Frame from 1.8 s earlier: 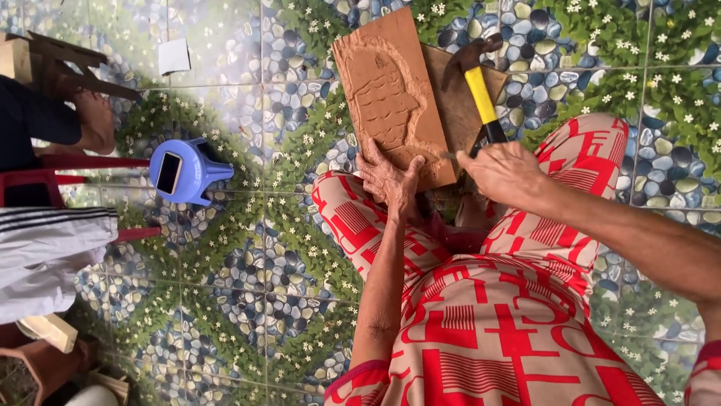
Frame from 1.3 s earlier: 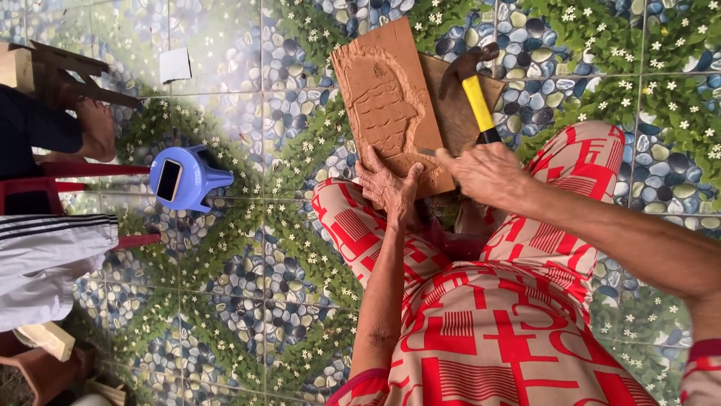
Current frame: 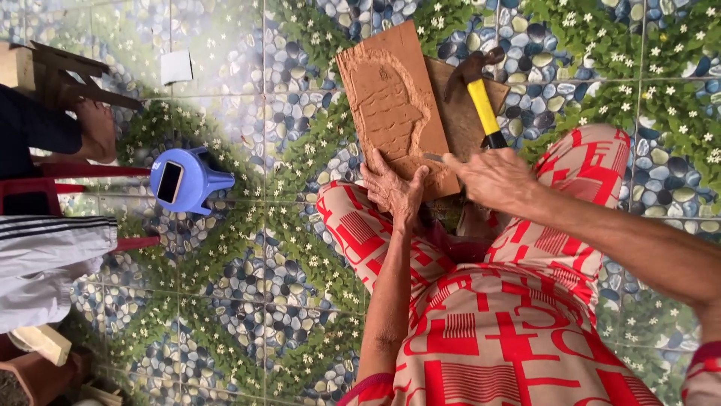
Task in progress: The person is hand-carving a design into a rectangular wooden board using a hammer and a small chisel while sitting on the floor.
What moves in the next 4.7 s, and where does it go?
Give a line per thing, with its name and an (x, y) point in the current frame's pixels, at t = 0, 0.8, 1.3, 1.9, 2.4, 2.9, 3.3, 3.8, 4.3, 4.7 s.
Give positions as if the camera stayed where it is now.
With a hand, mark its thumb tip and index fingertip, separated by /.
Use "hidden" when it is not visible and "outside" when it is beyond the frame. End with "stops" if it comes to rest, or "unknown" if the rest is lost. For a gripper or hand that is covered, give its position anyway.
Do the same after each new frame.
small wooden-handled chisel: (455, 164) (463, 163) (468, 161) (460, 172) (463, 172) (462, 171) (467, 184) (460, 160) (385, 113) (390, 127)
left hand: (430, 171)/(374, 151) (429, 170)/(373, 150) (437, 181)/(422, 147) (436, 183)/(423, 170) (436, 183)/(427, 169) (454, 183)/(453, 163) (461, 181)/(465, 169) (446, 160)/(448, 157) (458, 193)/(445, 170) (453, 193)/(442, 175)
right hand: (473, 184)/(452, 160) (480, 184)/(466, 166) (482, 178)/(465, 158) (479, 190)/(460, 168) (476, 186)/(480, 187) (455, 191)/(475, 182) (471, 208)/(466, 185) (468, 164)/(477, 148) (346, 99)/(353, 89) (349, 94)/(357, 100)

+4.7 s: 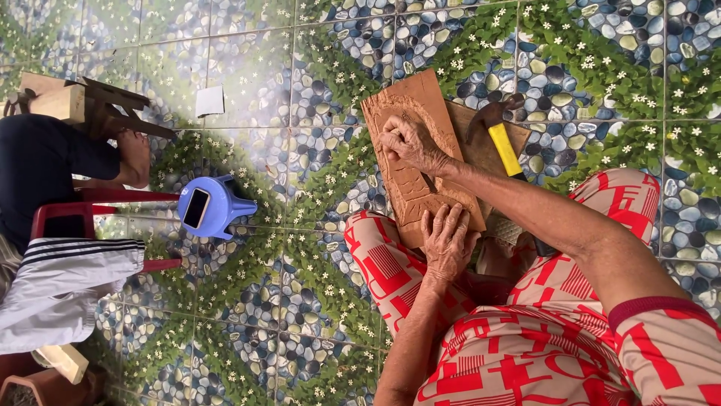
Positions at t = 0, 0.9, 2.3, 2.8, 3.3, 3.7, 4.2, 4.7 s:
small wooden-handled chisel: (416, 166) (412, 170) (383, 183) (381, 177) (386, 187) (388, 187) (377, 189) (390, 184)
left hand: (477, 231)/(466, 213) (411, 202)/(375, 195) (405, 194)/(405, 200) stops
right hand: (377, 135)/(384, 139) (364, 137)/(373, 156) (359, 171)/(375, 178) (348, 161)/(366, 169) (367, 177)/(382, 182) (369, 177)/(383, 182) (345, 185)/(363, 191) (371, 171)/(387, 176)

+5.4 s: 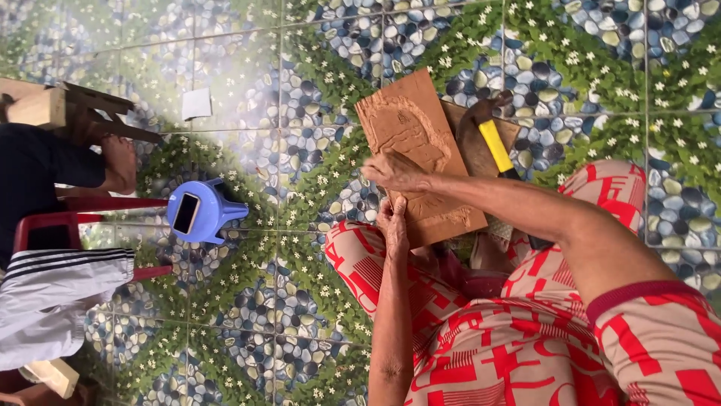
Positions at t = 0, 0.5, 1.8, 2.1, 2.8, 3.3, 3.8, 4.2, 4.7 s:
small wooden-handled chisel: (383, 185) (383, 185) (386, 177) (386, 176) (416, 166) (440, 156) (427, 159) (451, 157) (487, 205)
left hand: (404, 191)/(403, 198) (404, 192)/(403, 198) (406, 193)/(406, 198) (405, 196)/(404, 201) (406, 198)/(404, 202) (390, 194)/(391, 197) (391, 195)/(393, 201) (391, 196)/(395, 203) (431, 203)/(402, 204)
right hand: (363, 172)/(381, 177) (358, 173)/(372, 178) (360, 155)/(376, 162) (362, 152)/(379, 163) (381, 143)/(389, 154) (416, 100)/(421, 112) (384, 119)/(390, 124) (433, 118)/(434, 117) (505, 220)/(512, 208)

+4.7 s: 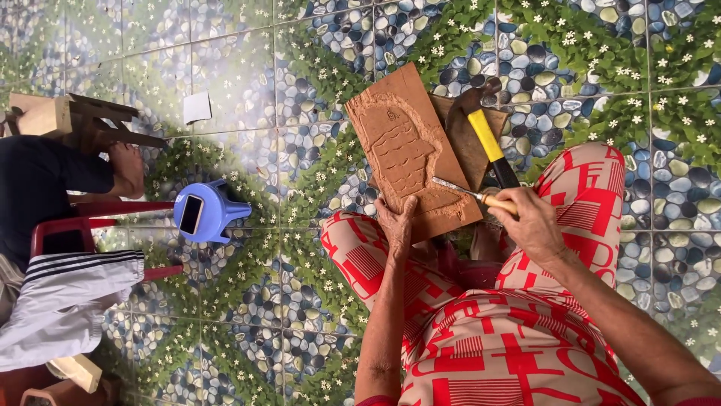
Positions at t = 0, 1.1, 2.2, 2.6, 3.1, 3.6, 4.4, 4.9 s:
small wooden-handled chisel: (475, 195) (484, 206) (471, 199) (473, 197) (481, 190) (455, 184) stops
right hand: (494, 210)/(500, 198) (501, 226)/(489, 209) (492, 217)/(472, 199) (496, 217)/(475, 197) (506, 208)/(491, 190) (465, 209)/(456, 185) stops

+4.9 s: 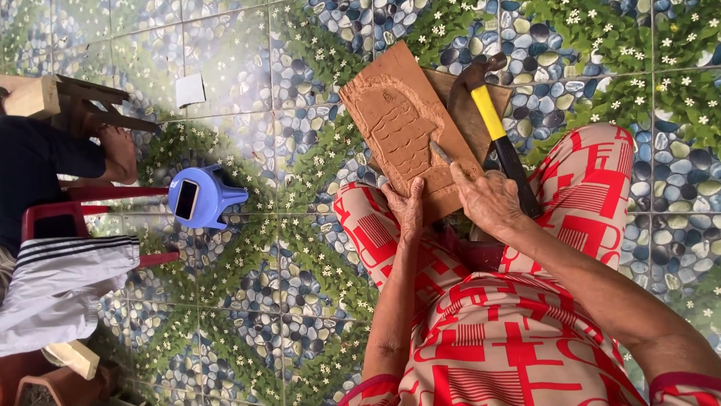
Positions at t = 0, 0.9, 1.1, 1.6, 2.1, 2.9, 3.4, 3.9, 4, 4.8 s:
small wooden-handled chisel: (454, 166) (462, 163) (464, 182) (466, 160) (493, 175) (506, 179) (484, 174) (502, 181) (512, 185) (494, 167)
right hand: (464, 190)/(455, 161) (474, 182)/(458, 158) (475, 199)/(461, 185) (474, 169)/(460, 151) (508, 188)/(494, 180) (528, 199)/(505, 175) (503, 194)/(484, 174) (523, 196)/(506, 180) (530, 197)/(514, 182) (519, 179)/(494, 159)

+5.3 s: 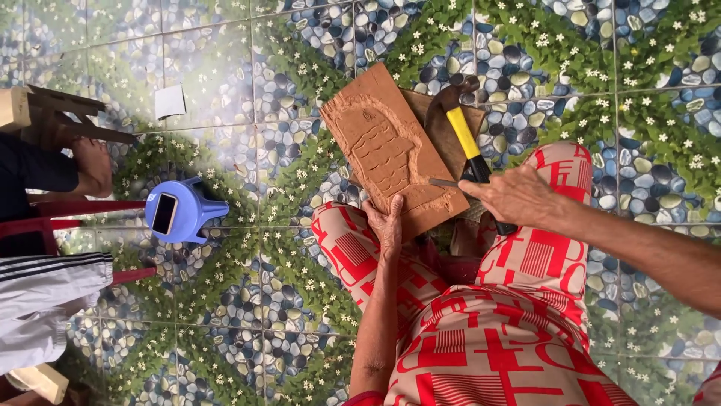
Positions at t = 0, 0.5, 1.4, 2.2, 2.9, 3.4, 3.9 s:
small wooden-handled chisel: (465, 186) (488, 191) (473, 195) (444, 188) (472, 185) (454, 185) (497, 153)
left hand: (401, 192)/(379, 197) (401, 191)/(378, 195) (401, 193)/(376, 197) (401, 192)/(377, 196) (401, 193)/(377, 196) (401, 193)/(378, 196) (378, 185)/(362, 191)
right hand: (484, 196)/(462, 179) (510, 204)/(490, 187) (500, 216)/(474, 192) (463, 199)/(441, 181) (495, 192)/(470, 175) (476, 192)/(452, 176) (511, 170)/(517, 163)

